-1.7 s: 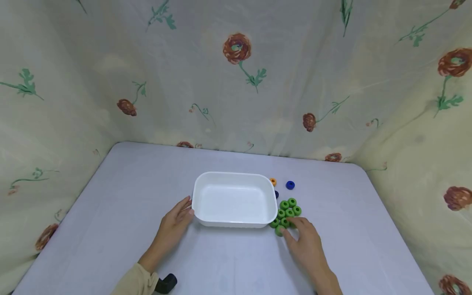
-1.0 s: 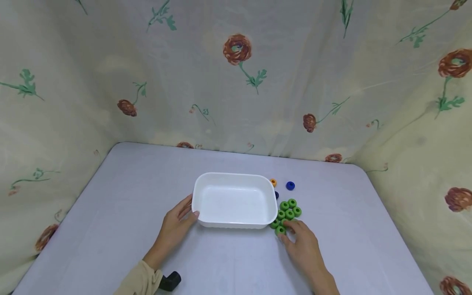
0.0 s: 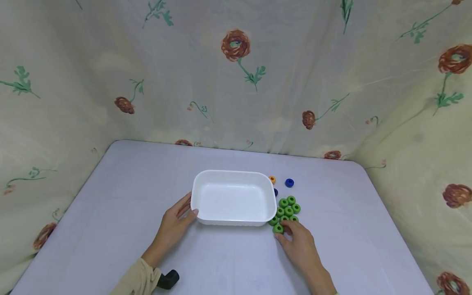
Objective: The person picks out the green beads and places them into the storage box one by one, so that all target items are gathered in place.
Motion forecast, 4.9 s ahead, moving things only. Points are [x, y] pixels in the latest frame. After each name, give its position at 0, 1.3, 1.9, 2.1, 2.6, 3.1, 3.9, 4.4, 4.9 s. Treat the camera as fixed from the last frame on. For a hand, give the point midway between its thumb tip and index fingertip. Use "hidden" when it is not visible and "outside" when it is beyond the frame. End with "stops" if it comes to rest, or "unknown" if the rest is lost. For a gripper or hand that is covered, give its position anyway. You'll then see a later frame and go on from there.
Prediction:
green bead: [278, 229] [276, 220] [271, 210] [264, 204] [253, 200] [246, 200] [242, 204] stops
right hand: [280, 224] [279, 217] [273, 207] [267, 203] [256, 199] [249, 198] [247, 202] [246, 200] [254, 190]

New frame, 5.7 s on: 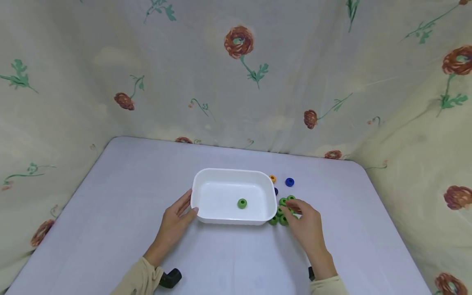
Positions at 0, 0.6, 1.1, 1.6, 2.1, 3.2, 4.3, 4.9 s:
green bead: [294, 220] [294, 220] [294, 220] [293, 219] [293, 220] [297, 215] [259, 201] [252, 203]
right hand: [285, 202] [295, 210] [297, 212] [296, 215] [295, 216] [298, 211] [262, 199] [256, 201]

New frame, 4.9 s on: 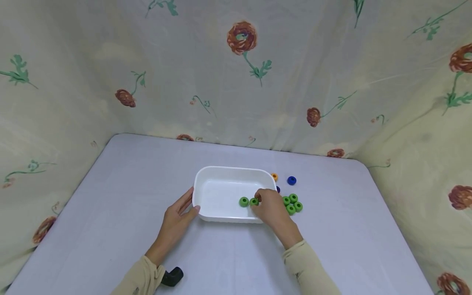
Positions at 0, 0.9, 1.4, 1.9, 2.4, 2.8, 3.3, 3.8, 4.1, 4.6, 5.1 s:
right hand: [258, 200] [252, 202] [253, 198] [271, 190] [291, 198] [294, 205] [289, 211] stops

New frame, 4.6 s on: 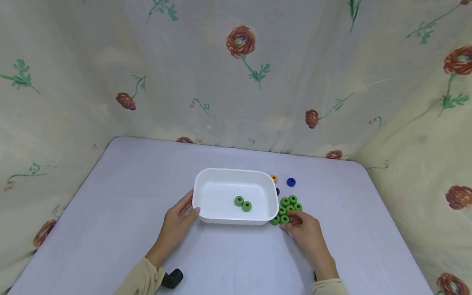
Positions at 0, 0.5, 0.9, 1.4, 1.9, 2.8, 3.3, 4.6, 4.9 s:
green bead: [285, 220] [286, 219] [290, 214] [290, 205] [278, 199] [255, 203] [252, 206] [248, 205] [248, 205]
right hand: [286, 215] [287, 215] [292, 210] [291, 201] [280, 197] [257, 202] [256, 204] [255, 194] [272, 190]

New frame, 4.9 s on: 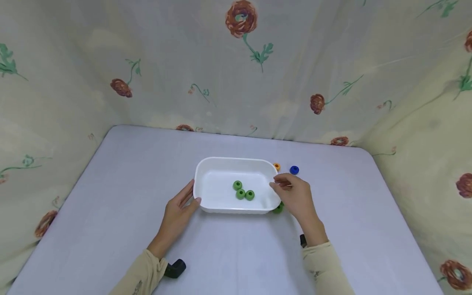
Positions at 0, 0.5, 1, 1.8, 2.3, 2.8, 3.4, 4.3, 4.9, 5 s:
green bead: [301, 196] [301, 196] [301, 196] [302, 196] [301, 195] [301, 196] [304, 191] [271, 183] [251, 186] [250, 185]
right hand: [275, 180] [301, 185] [307, 192] [301, 193] [302, 193] [303, 194] [304, 189] [274, 182] [255, 185] [254, 184]

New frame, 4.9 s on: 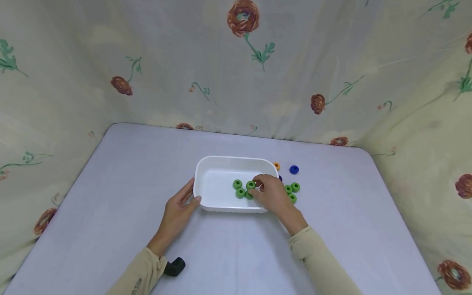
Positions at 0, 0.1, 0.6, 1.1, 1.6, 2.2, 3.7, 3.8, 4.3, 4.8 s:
right hand: [255, 184] [254, 183] [252, 181] [250, 182] [249, 182] [253, 177] [296, 192] [296, 193] stops

